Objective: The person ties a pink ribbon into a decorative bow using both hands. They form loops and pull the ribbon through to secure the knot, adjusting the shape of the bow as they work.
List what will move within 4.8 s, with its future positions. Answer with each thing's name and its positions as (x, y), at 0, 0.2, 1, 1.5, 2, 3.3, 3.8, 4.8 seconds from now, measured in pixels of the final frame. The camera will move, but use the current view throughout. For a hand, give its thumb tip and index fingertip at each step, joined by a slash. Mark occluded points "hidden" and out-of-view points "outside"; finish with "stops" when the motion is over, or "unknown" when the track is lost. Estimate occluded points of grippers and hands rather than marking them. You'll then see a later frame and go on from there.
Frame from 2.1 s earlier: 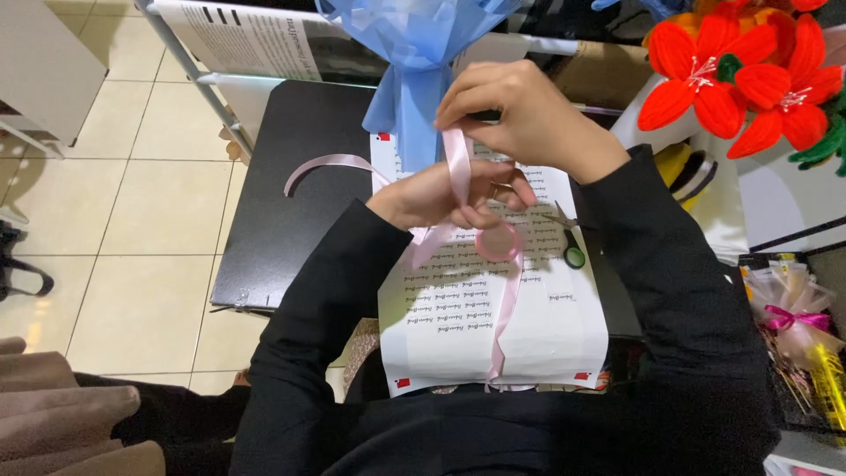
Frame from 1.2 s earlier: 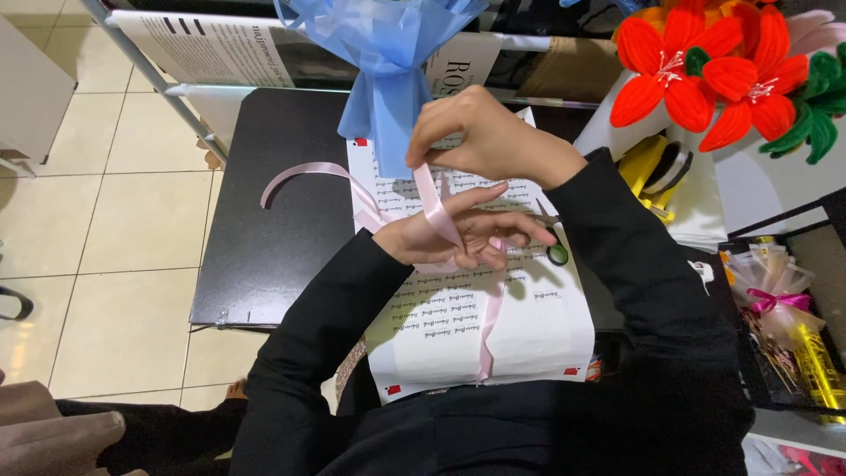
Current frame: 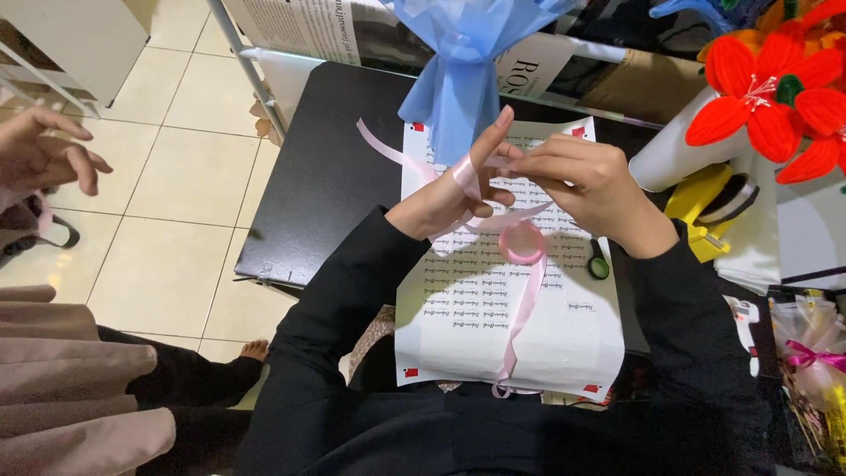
cut length of pink satin ribbon: (467, 177) (462, 173) (501, 155) (500, 152) (494, 149) (519, 222) (506, 201) (504, 196)
left hand: (503, 116)/(525, 157) (491, 106)/(527, 155) (504, 122)/(539, 168) (489, 118)/(539, 191) (461, 92)/(533, 104) (488, 156)/(531, 177) (470, 141)/(528, 171) (474, 129)/(517, 157)
right hand: (521, 166)/(509, 172) (519, 173)/(506, 178) (528, 146)/(519, 148) (527, 141)/(516, 144) (522, 162)/(517, 160) (557, 241)/(561, 222) (534, 218)/(548, 192) (518, 203)/(512, 188)

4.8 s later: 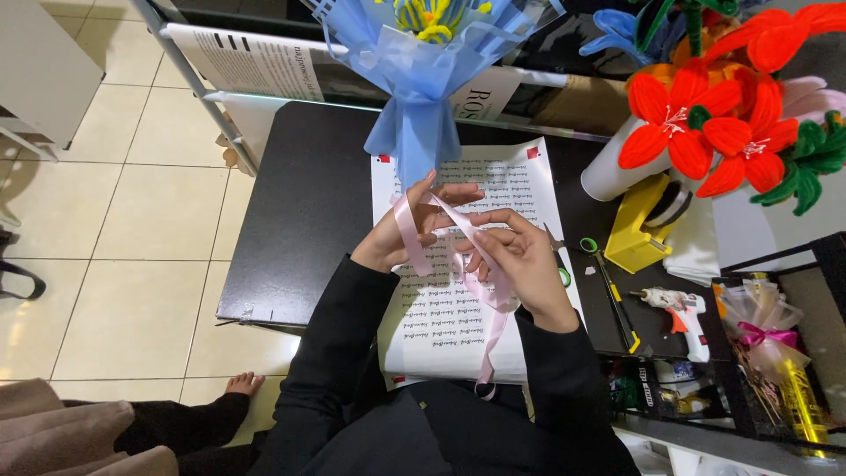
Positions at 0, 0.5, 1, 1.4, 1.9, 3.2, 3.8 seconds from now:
cut length of pink satin ribbon: (465, 227) (470, 217) (452, 237) (445, 236) (452, 229) (457, 135) (444, 143)
left hand: (432, 170)/(475, 188) (429, 164)/(463, 197) (402, 153)/(451, 174) (413, 164)/(454, 184) (427, 168)/(470, 176) (450, 41)/(497, 48) (440, 60)/(481, 87)
right hand: (477, 236)/(471, 221) (490, 223)/(487, 209) (469, 248)/(468, 230) (454, 265)/(444, 249) (462, 256)/(456, 248) (454, 165)/(453, 168) (466, 194)/(461, 172)

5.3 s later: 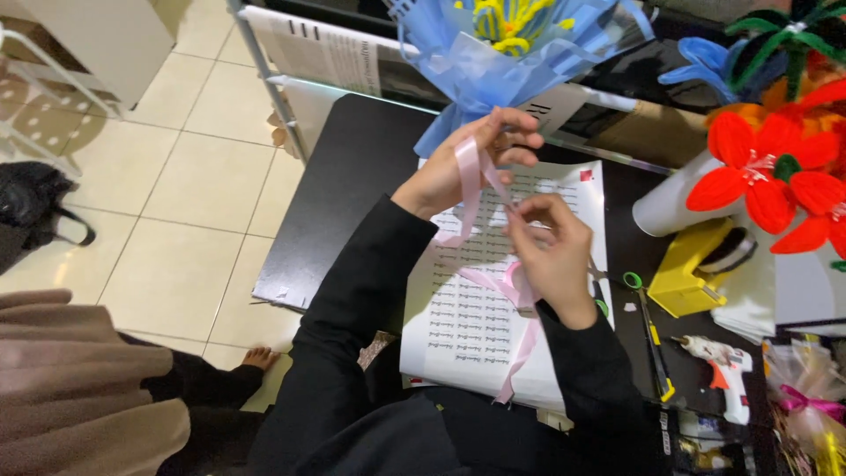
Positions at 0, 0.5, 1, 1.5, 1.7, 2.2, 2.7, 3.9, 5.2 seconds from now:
cut length of pink satin ribbon: (496, 182) (508, 188) (537, 153) (537, 165) (535, 160) (519, 186) (507, 191) (504, 196) (472, 205)
left hand: (494, 111)/(532, 123) (503, 117)/(539, 142) (509, 127)/(539, 165) (492, 126)/(542, 154) (489, 114)/(544, 143) (465, 112)/(536, 117) (458, 109)/(537, 118) (444, 104)/(524, 123) (443, 107)/(524, 119)
right hand: (508, 213)/(519, 206) (533, 198)/(520, 199) (557, 146)/(566, 125) (571, 127)/(576, 134) (574, 129)/(576, 139) (535, 210)/(538, 181) (523, 221)/(521, 204) (526, 228)/(518, 202) (477, 238)/(475, 232)

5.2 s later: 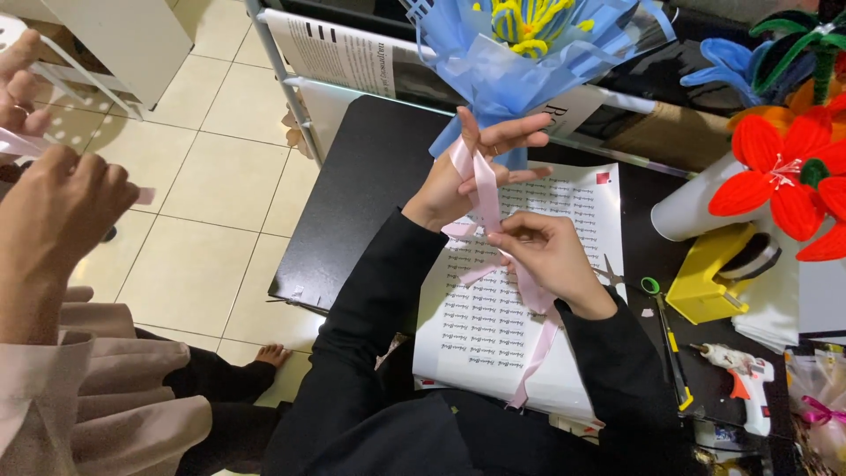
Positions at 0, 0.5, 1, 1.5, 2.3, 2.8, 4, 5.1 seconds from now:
cut length of pink satin ribbon: (488, 205) (492, 198) (490, 202) (497, 210) (495, 214) (493, 207) (499, 226) (487, 219)
left hand: (460, 107)/(543, 119) (477, 111)/(562, 132) (480, 123)/(566, 155) (501, 137)/(569, 178) (508, 146)/(563, 194) (506, 148)/(546, 193) (514, 156)/(557, 194) (496, 158)/(543, 211)
right hand: (492, 238)/(490, 233) (497, 225)/(493, 215) (527, 214)/(527, 208) (553, 204)/(559, 208) (558, 220)/(527, 207) (553, 207)/(522, 193) (533, 213)/(533, 228) (521, 213)/(522, 229)

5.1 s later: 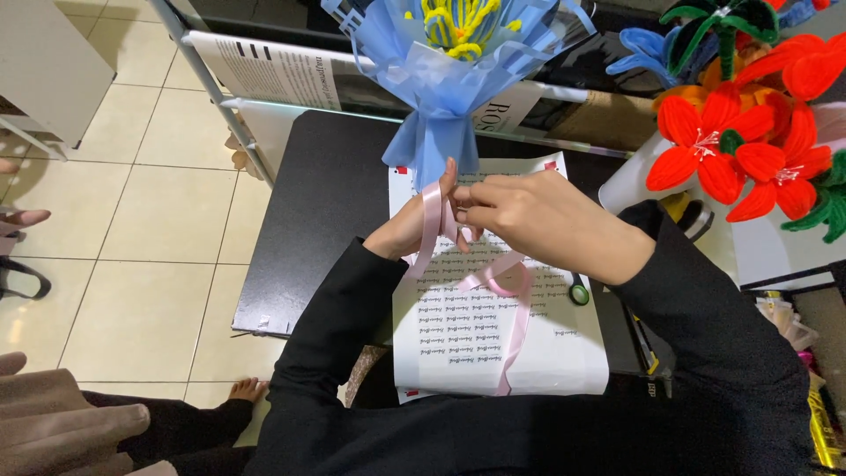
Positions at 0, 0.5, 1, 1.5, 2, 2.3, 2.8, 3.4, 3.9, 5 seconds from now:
cut length of pink satin ribbon: (447, 222) (441, 219) (447, 229) (475, 234) (464, 242) (520, 223) (516, 178) (500, 204) (466, 193) (446, 226)
left hand: (447, 161)/(500, 207) (451, 166)/(499, 202) (470, 185)/(508, 203) (444, 158)/(494, 192) (416, 139)/(468, 163) (416, 139)/(476, 169) (448, 163)/(485, 193) (436, 142)/(489, 158) (432, 143)/(476, 163) (418, 151)/(478, 177)
right hand: (478, 212)/(481, 228) (480, 205)/(483, 222) (477, 207)/(474, 215) (510, 227)/(509, 231) (535, 254)/(532, 257) (567, 233)/(552, 245) (589, 176)/(580, 178) (533, 235)/(512, 213) (484, 185)/(462, 188) (461, 245)/(458, 238)

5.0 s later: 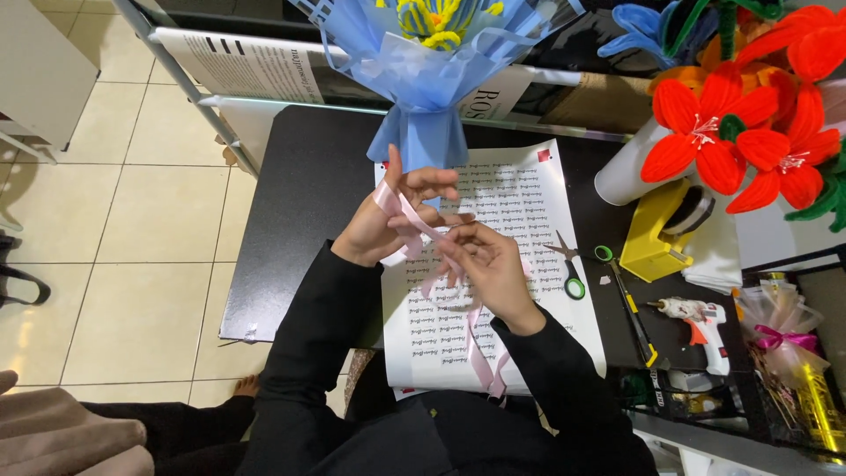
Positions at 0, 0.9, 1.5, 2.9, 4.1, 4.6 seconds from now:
cut length of pink satin ribbon: (426, 229) (439, 246) (416, 247) (447, 221) (452, 140) (440, 217)
left hand: (392, 151)/(457, 176) (398, 157)/(445, 186) (387, 162)/(433, 192) (428, 187)/(453, 167) (463, 170)/(488, 212) (456, 186)/(481, 239)
right hand: (443, 248)/(439, 240) (456, 271)/(449, 263) (426, 272)/(414, 247) (448, 209)/(438, 218) (465, 135)/(467, 138) (465, 208)/(445, 211)

